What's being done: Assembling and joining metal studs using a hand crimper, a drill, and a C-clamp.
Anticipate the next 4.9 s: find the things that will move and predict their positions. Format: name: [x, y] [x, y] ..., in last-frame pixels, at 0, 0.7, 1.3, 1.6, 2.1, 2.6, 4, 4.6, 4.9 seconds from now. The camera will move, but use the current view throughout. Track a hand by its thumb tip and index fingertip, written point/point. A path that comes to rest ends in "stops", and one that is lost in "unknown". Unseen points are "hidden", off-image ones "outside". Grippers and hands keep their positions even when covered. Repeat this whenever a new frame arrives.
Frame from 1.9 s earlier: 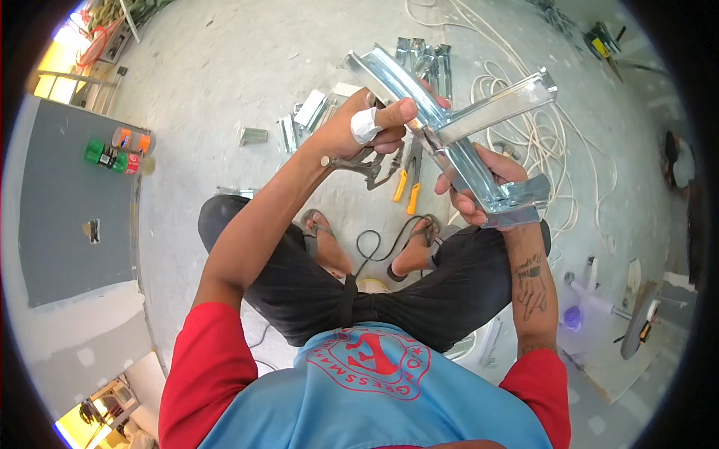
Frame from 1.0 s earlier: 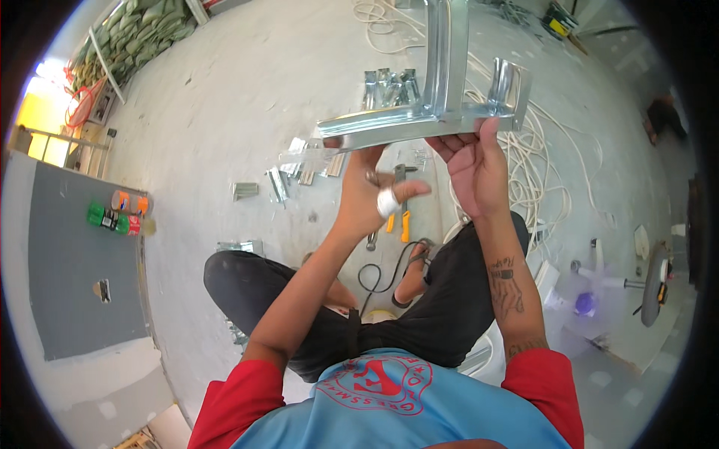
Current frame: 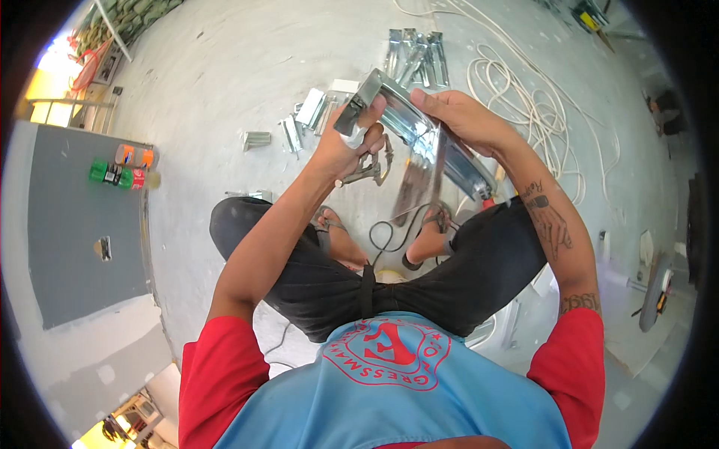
F-shaped metal stud assembly: [425, 135] [362, 88] [354, 77] [345, 96] [362, 122] [369, 129] [437, 128] [424, 138] [412, 125]
locking C-clamp pliers: [368, 166] [346, 142] [369, 149] [413, 184] [424, 226] [408, 201] [489, 140] [483, 143] [514, 136]
left hand: [383, 101]/[391, 103] [308, 78]/[319, 86] [295, 71]/[301, 67] [294, 80]/[306, 90] [317, 96]/[323, 95] [328, 101]/[337, 106] [396, 166]/[397, 129] [413, 186]/[396, 173] [412, 166]/[396, 151]
right hand: [412, 89]/[411, 126] [361, 153]/[336, 151] [388, 141]/[377, 137] [400, 195]/[408, 194] [416, 234]/[382, 220] [403, 211]/[398, 224] [448, 171]/[456, 140] [444, 176]/[455, 147] [474, 143]/[485, 120]

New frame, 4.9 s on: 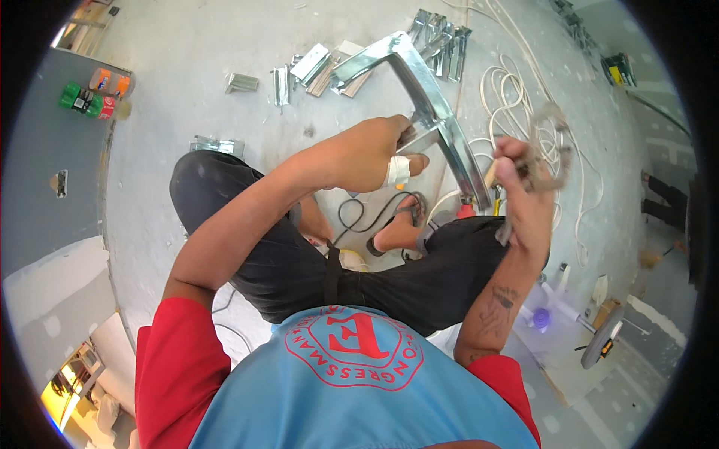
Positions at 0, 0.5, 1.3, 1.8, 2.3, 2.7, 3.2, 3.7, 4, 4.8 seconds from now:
F-shaped metal stud assembly: [436, 118] [407, 93] [408, 88] [421, 86] [427, 74] [427, 70] [419, 57] [390, 92] [406, 132] [363, 152]
locking C-clamp pliers: [537, 168] [440, 186] [435, 161] [440, 148] [448, 143] [449, 136] [445, 120] [393, 147] [363, 168] [341, 143]
left hand: [425, 162]/[406, 138] [412, 132]/[393, 132] [415, 141]/[385, 122] [417, 137]/[392, 129] [423, 130]/[394, 83] [420, 124]/[405, 95] [428, 119]/[401, 74] [384, 127]/[383, 102] [361, 136]/[378, 131] [358, 81]/[340, 68]
right hand: [497, 161]/[512, 140] [427, 204]/[410, 201] [422, 151]/[408, 164] [413, 149]/[416, 148] [412, 154]/[424, 137] [407, 147]/[425, 137] [413, 125]/[431, 135] [404, 165]/[422, 176] [400, 172]/[403, 152] [345, 158]/[345, 156]

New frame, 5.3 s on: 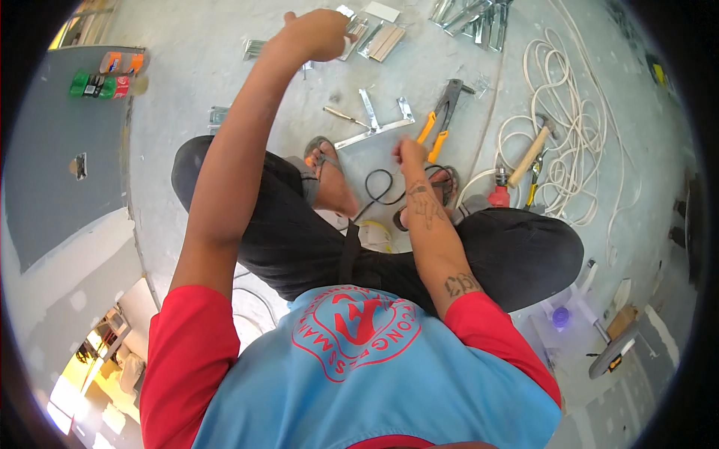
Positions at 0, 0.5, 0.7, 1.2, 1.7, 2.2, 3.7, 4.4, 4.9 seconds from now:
F-shaped metal stud assembly: [375, 128] [375, 128] [375, 128] [375, 128] [375, 128] [375, 128] [377, 126] [392, 114] [395, 113]
red corded electric drill: [499, 195] [499, 195] [499, 195] [499, 195] [499, 195] hidden [659, 192] [441, 131] [425, 128]
left hand: [350, 38]/[347, 24] [333, 24]/[323, 9] [333, 22]/[322, 2] [350, 32]/[343, 17] [359, 27]/[355, 6] [350, 32]/[341, 14] [347, 131]/[344, 121] [371, 131]/[372, 132] [385, 128]/[383, 123]
right hand: [398, 133]/[397, 142] [511, 148]/[530, 157] [513, 188]/[520, 191] [487, 175]/[498, 177] [558, 195]/[567, 197] [480, 211]/[480, 214] [653, 224]/[656, 186] [436, 129]/[449, 122] [418, 128]/[437, 116]

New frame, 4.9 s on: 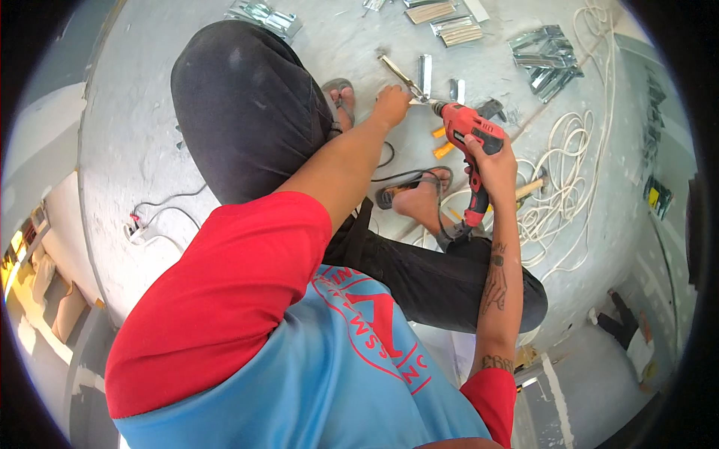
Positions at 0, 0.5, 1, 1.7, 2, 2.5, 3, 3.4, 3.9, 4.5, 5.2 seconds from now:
red corded electric drill: [472, 137] [469, 133] [470, 128] [466, 130] [469, 127] [470, 127] [470, 126] [470, 125] [466, 122] [460, 122] [558, 164]
right hand: [469, 134]/[484, 131] [466, 136]/[482, 132] [465, 140]/[482, 125] [465, 147]/[479, 120] [469, 147]/[482, 118] [469, 146]/[483, 121] [469, 146]/[483, 123] [469, 145]/[483, 123] [469, 141]/[479, 114] [467, 141]/[470, 107] [554, 186]/[564, 160]

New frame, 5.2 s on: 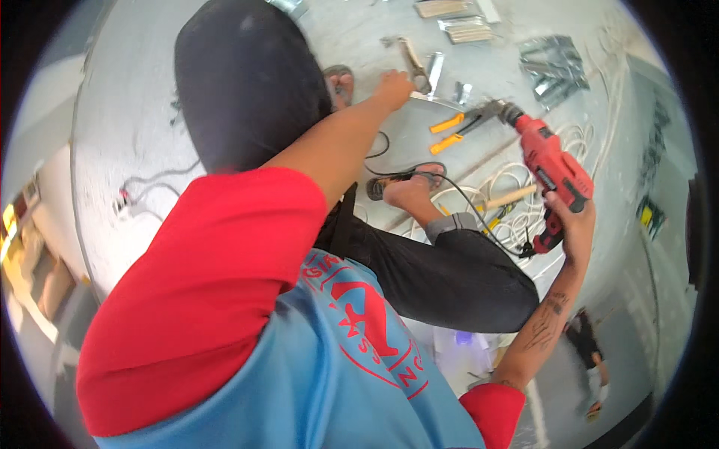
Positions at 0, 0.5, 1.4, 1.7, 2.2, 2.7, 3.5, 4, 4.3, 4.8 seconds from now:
red corded electric drill: [555, 171] [513, 220] [487, 254] [487, 254] [487, 254] hidden hidden hidden hidden hidden
yellow-handled hand riveter (crimper): [463, 123] [463, 123] [463, 112] [476, 116] [464, 123] [507, 139] [543, 225] [558, 176] [533, 162] [426, 132]
small metal rivet: hidden hidden hidden hidden hidden [584, 154] [612, 285] hidden hidden hidden
left hand: [405, 91]/[408, 88] [400, 58]/[391, 46] [442, 136]/[444, 124] [466, 141]/[460, 125] [443, 146]/[416, 138] [483, 161]/[459, 150] [498, 253]/[488, 218] [535, 234]/[508, 212] [530, 182]/[497, 183] [411, 136]/[399, 145]
right hand: [550, 192]/[562, 168] [503, 234]/[497, 220] [433, 269]/[426, 268] [490, 225]/[491, 229] [503, 89]/[502, 96] [596, 162]/[595, 156] [619, 295]/[619, 296] [545, 180]/[518, 140] [551, 176]/[526, 127] [428, 117]/[417, 123]

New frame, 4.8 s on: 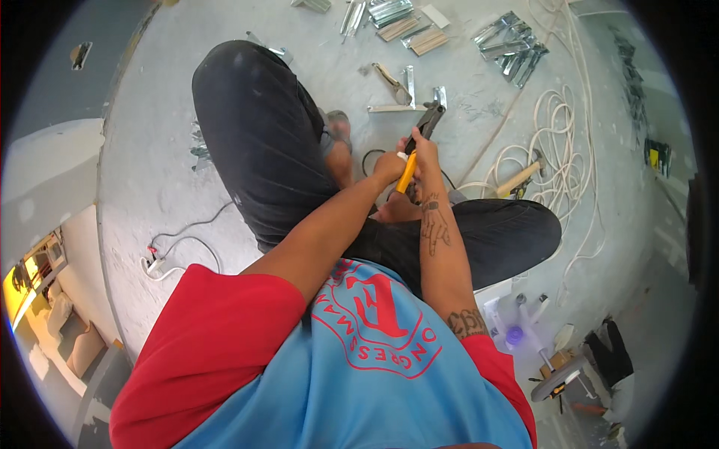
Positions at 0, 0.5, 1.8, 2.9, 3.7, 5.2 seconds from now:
yellow-handled hand riveter (crimper): [418, 140] [413, 145] [408, 140] [429, 125] stops
left hand: [406, 149]/[399, 161] [408, 162]/[399, 162] [400, 150]/[410, 166] [415, 137]/[420, 156] [413, 139]/[420, 149] [413, 136]/[421, 150]
right hand: [415, 125]/[407, 134] [412, 127]/[402, 139] [412, 119]/[395, 146] [435, 113]/[432, 132] [409, 120]/[420, 140] [416, 114]/[410, 136]

